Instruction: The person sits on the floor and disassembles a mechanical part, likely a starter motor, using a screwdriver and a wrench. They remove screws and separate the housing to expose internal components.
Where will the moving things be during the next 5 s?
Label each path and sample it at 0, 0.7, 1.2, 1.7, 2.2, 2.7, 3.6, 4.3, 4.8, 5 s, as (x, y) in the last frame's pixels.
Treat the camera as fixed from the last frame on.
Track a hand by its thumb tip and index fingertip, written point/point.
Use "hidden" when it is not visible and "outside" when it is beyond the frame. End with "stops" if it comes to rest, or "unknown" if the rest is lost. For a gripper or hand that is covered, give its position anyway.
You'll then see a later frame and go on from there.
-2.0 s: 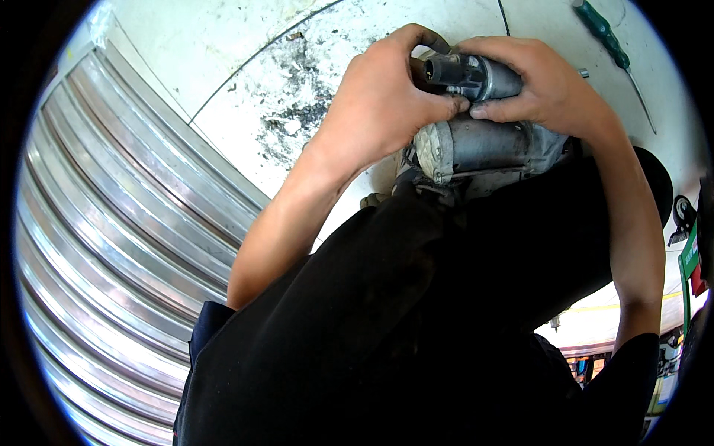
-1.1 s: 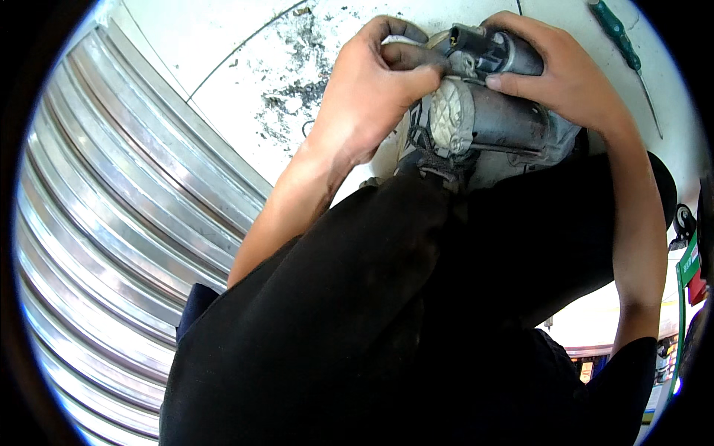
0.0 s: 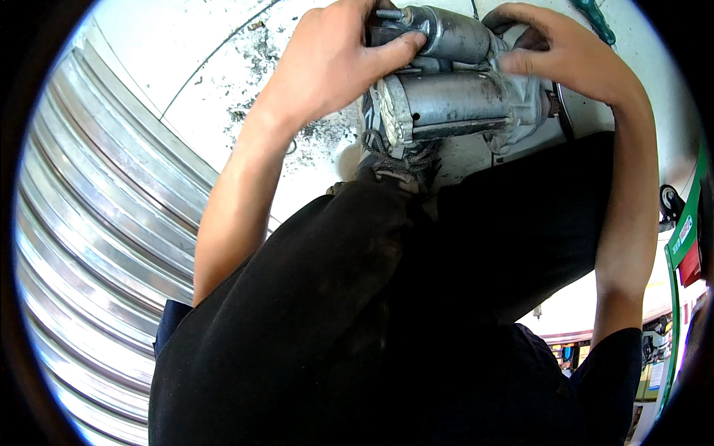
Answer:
grey metal starter motor body: (460, 105) (460, 108) (476, 104) (473, 111) (433, 137) (437, 140) (464, 142) (458, 137) (467, 145) (467, 143)
grey cylindrical solenoid with black cap: (442, 33) (383, 22) (283, 12) (279, 22) (274, 33) stops
left hand: (433, 22)/(386, 13) (439, 40)/(376, 17) outside (320, 5)/outside (408, 83)/(419, 21) (427, 78)/(430, 27) (450, 82)/(448, 41) (445, 68)/(444, 37) (463, 66)/(462, 26) (484, 60)/(480, 21)
right hand: (521, 51)/(517, 8) (513, 84)/(514, 30) (512, 55)/(521, 35) (561, 62)/(572, 26) (495, 56)/(485, 15) (479, 87)/(497, 1) (500, 100)/(489, 19) (492, 88)/outside (517, 98)/(512, 67) (508, 105)/(506, 76)

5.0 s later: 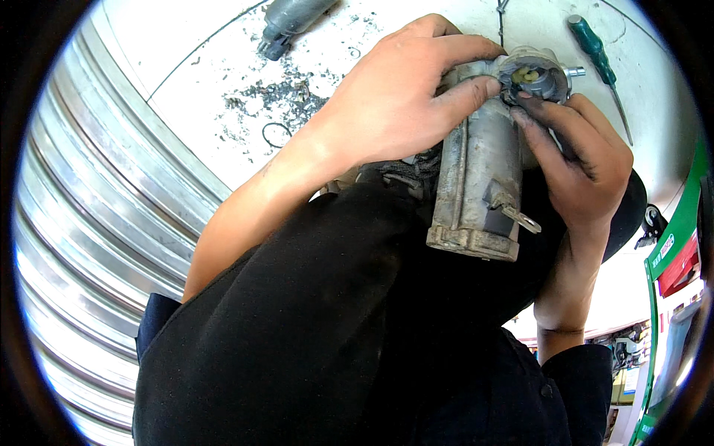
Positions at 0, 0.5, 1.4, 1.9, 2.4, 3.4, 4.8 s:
grey metal starter motor body: (483, 156) (483, 155) (478, 156) (458, 147) (449, 146) (437, 145) (442, 145)
left hand: (515, 81)/(512, 41) (519, 76)/(516, 40) (521, 79)/(517, 39) (468, 74)/(464, 34) (504, 85)/(495, 22) (488, 83)/(495, 20) (487, 74)/(478, 31)
right hand: (525, 124)/(528, 97) (519, 122)/(522, 93) (566, 124)/(602, 76) (488, 104)/(496, 44) (489, 101)/(501, 42) (485, 105)/(495, 39) (480, 101)/(492, 31)

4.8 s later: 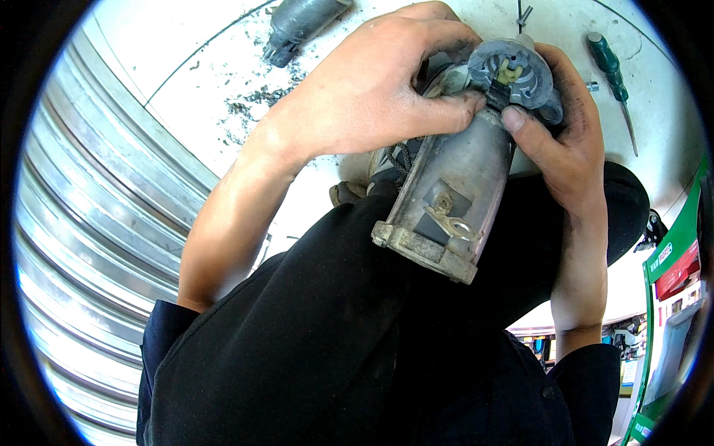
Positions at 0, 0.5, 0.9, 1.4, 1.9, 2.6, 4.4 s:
grey metal starter motor body: (460, 167) (461, 167) (464, 172) (467, 169) (467, 154) (478, 155) (464, 164)
left hand: (512, 106)/(502, 52) (515, 104)/(499, 53) (515, 114)/(514, 49) (503, 109)/(504, 47) (510, 50)/outside (498, 51)/(487, 12) outside
right hand: (499, 125)/(511, 46) (502, 122)/(508, 47) (508, 131)/(519, 51) (518, 126)/(529, 49) (526, 115)/(533, 45) (532, 113)/(543, 47) (531, 126)/(515, 58)

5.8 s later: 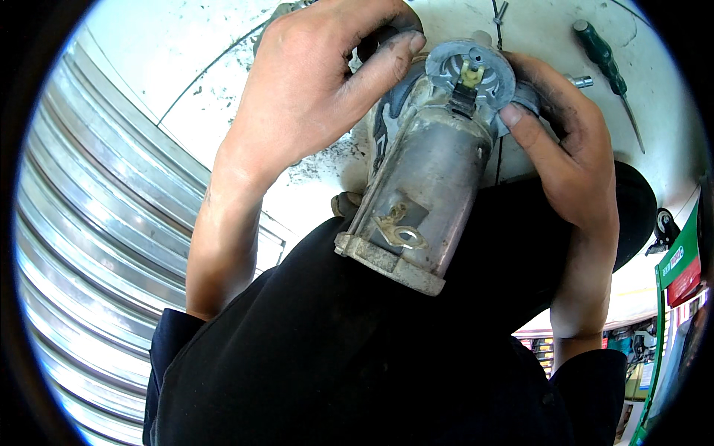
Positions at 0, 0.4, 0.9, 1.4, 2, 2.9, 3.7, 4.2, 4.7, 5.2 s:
grey metal starter motor body: (433, 169) (429, 165) (438, 165) (443, 143) (454, 138) (457, 59) (501, 75) (529, 136) (537, 165) (515, 171)
chrome ratchet socket wrench: (581, 83) (581, 83) (581, 83) (581, 83) (559, 114) (590, 175) (555, 173) (568, 213) (575, 224) (555, 257)
left hand: (437, 20)/(430, 13) (403, 57)/(394, 31) (357, 288)/(330, 215) (373, 260)/(470, 255) (438, 198)/(462, 232) (476, 81)/(468, 20) (491, 109)/(524, 43) (502, 158)/(563, 122) (512, 182)/(575, 159) (510, 174)/(554, 162)
right hand: (509, 114)/(494, 59) (510, 110)/(495, 54) (512, 106)/(500, 54) (499, 96)/(484, 52) (559, 122)/(579, 129) (604, 173)/(581, 162) (538, 189)/(551, 149) (572, 218)/(556, 202) (553, 231)/(576, 216) (547, 230)/(546, 224)

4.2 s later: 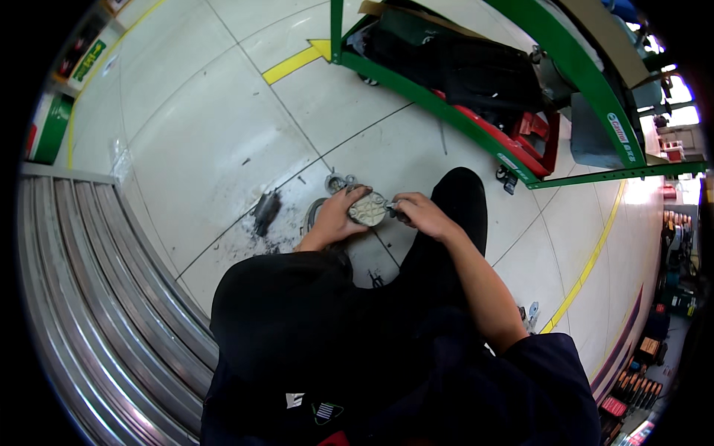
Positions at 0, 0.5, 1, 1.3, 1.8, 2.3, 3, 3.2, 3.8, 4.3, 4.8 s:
grey metal starter motor body: (364, 205) (369, 208) (360, 213) (360, 211) (374, 218) (364, 201) (361, 199) (361, 206) (364, 201) (370, 209) (348, 202)
chrome ratchet socket wrench: (398, 211) (406, 211) (406, 224) (386, 202) (425, 238) (413, 220) (424, 198) (418, 216) (420, 216) (410, 243) (400, 227)
left hand: (366, 226)/(366, 188) (373, 227)/(373, 190) (367, 223)/(362, 194) (368, 219)/(358, 190) (370, 225)/(378, 197) (370, 214)/(364, 182) (365, 220)/(359, 180) (366, 223)/(360, 182) (367, 219)/(360, 177) (371, 223)/(370, 186) (354, 222)/(344, 178)
right hand: (394, 206)/(391, 214) (393, 217)/(406, 211) (378, 210)/(390, 220) (381, 213)/(395, 209) (393, 222)/(400, 225) (379, 204)/(391, 211) (384, 197)/(392, 197) (381, 212)/(389, 208) (381, 209)/(377, 186) (385, 219)/(391, 201) (360, 194)/(365, 196)

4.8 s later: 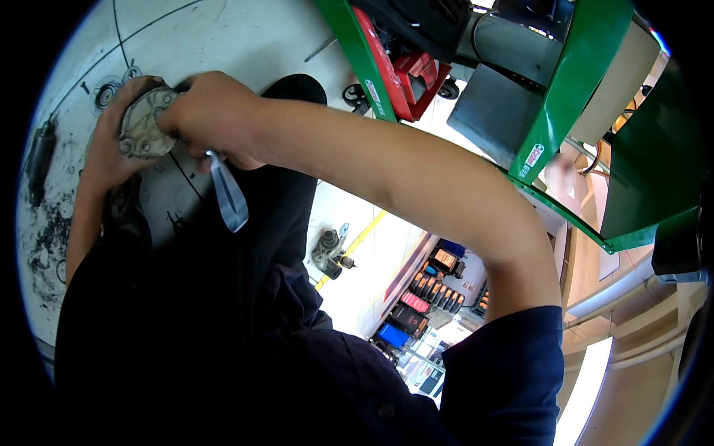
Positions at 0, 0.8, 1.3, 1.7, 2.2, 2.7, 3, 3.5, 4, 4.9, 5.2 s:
grey metal starter motor body: (145, 120) (163, 126) (163, 139) (154, 108) (141, 91) (168, 126) (176, 144) (176, 139) (164, 133) (151, 110) (173, 134)
chrome ratchet socket wrench: (220, 176) (240, 99) (286, 84) (222, 152) (183, 78) (204, 109) (215, 199) (209, 197) (179, 188) (214, 156) (227, 145)
left hand: (151, 152)/(146, 81) (166, 155)/(167, 91) (169, 154)/(166, 97) (157, 142)/(148, 72) (146, 125)/(120, 67) (168, 150)/(169, 89) (176, 159)/(182, 106) (176, 154)/(182, 102) (164, 154)/(167, 93) (154, 137)/(153, 79) (171, 150)/(180, 100)
right hand: (165, 125)/(171, 120) (170, 120)/(195, 95) (181, 134)/(198, 102) (176, 129)/(190, 116) (224, 70)/(223, 44) (222, 133)/(225, 107) (216, 161)/(222, 149) (217, 159)/(227, 144) (190, 141)/(196, 149) (212, 109)/(213, 92) (232, 125)/(218, 104)

